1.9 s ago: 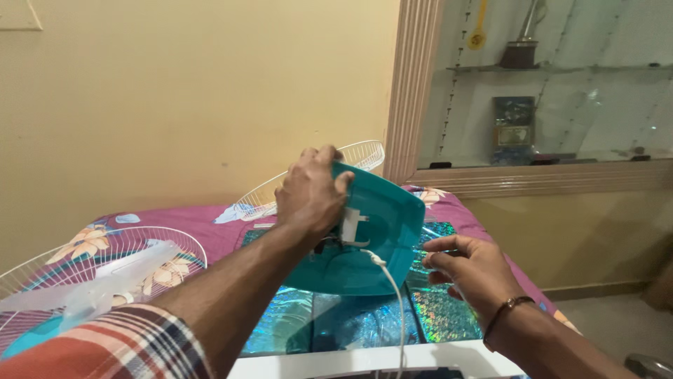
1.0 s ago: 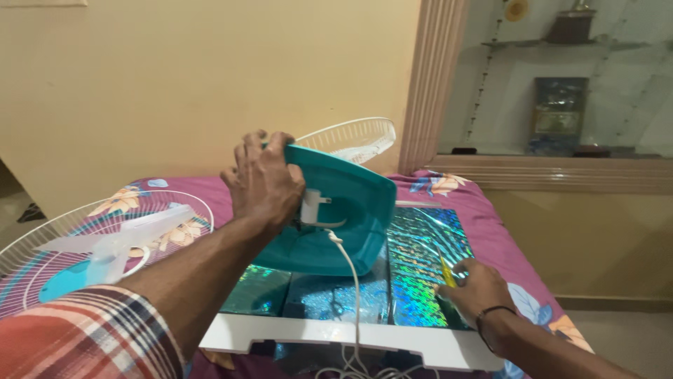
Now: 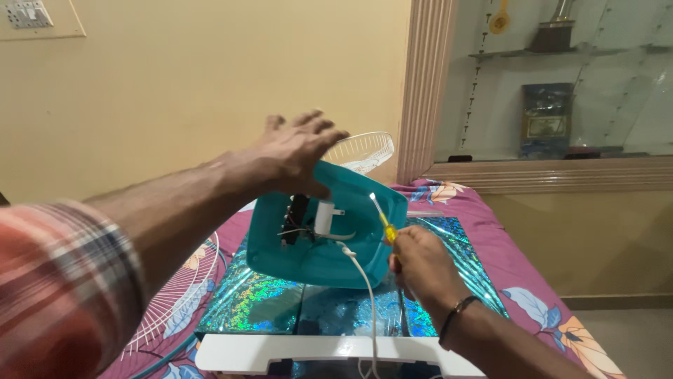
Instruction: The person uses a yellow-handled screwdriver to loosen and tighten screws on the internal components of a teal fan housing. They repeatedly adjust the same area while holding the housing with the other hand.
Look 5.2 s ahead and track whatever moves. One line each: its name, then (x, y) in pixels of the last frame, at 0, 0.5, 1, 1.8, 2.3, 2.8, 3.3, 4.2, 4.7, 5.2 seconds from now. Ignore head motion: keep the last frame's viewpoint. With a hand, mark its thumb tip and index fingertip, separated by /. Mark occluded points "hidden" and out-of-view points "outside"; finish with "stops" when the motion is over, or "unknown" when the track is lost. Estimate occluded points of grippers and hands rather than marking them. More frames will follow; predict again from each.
teal table fan housing: (328, 226) (322, 231) (322, 239) stops
yellow-handled screwdriver: (389, 231) (363, 243) (347, 241) (348, 248) (346, 250) (349, 247) (349, 250) (348, 249) (352, 243) (343, 246)
left hand: (323, 202)/(344, 134) (320, 224)/(327, 171) (316, 233)/(319, 193) (315, 235)/(312, 191) (315, 235)/(310, 194) (316, 235)/(312, 191) (318, 235)/(312, 187) (316, 234)/(312, 187) (315, 235)/(312, 190) (316, 236)/(311, 195)
right hand: (398, 236)/(387, 247) (368, 246)/(362, 262) (349, 245)/(342, 260) (354, 253)/(342, 261) (352, 253)/(342, 263) (356, 251)/(343, 260) (354, 248)/(343, 263) (353, 257)/(345, 262) (356, 243)/(358, 246) (341, 252)/(342, 269)

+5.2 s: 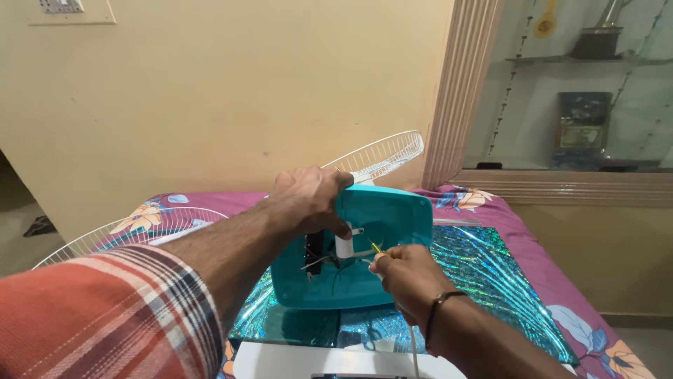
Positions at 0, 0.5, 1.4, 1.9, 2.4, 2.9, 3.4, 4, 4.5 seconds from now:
yellow-handled screwdriver: (379, 253) (381, 240) (384, 258) (384, 250) (384, 239) (394, 252) stops
left hand: (351, 241)/(344, 196) (352, 240)/(346, 192) (353, 239)/(349, 189) (354, 241)/(347, 194) (352, 237)/(348, 181) (355, 237)/(349, 191) (356, 239)/(351, 194) stops
right hand: (377, 260)/(377, 278) (392, 267)/(398, 258) (393, 254)/(369, 266) (377, 259)/(396, 269) (397, 263)/(403, 255) (401, 243)/(378, 258) stops

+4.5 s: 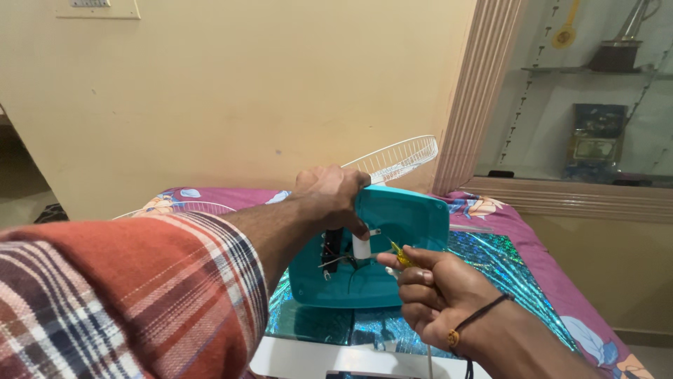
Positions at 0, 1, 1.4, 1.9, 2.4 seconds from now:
yellow-handled screwdriver: (402, 257) (402, 260) (399, 255) (396, 241) (410, 260)
right hand: (409, 248)/(384, 258) (411, 251)/(383, 262) (408, 250)/(388, 260) (408, 263)/(415, 264) (419, 253)/(396, 265)

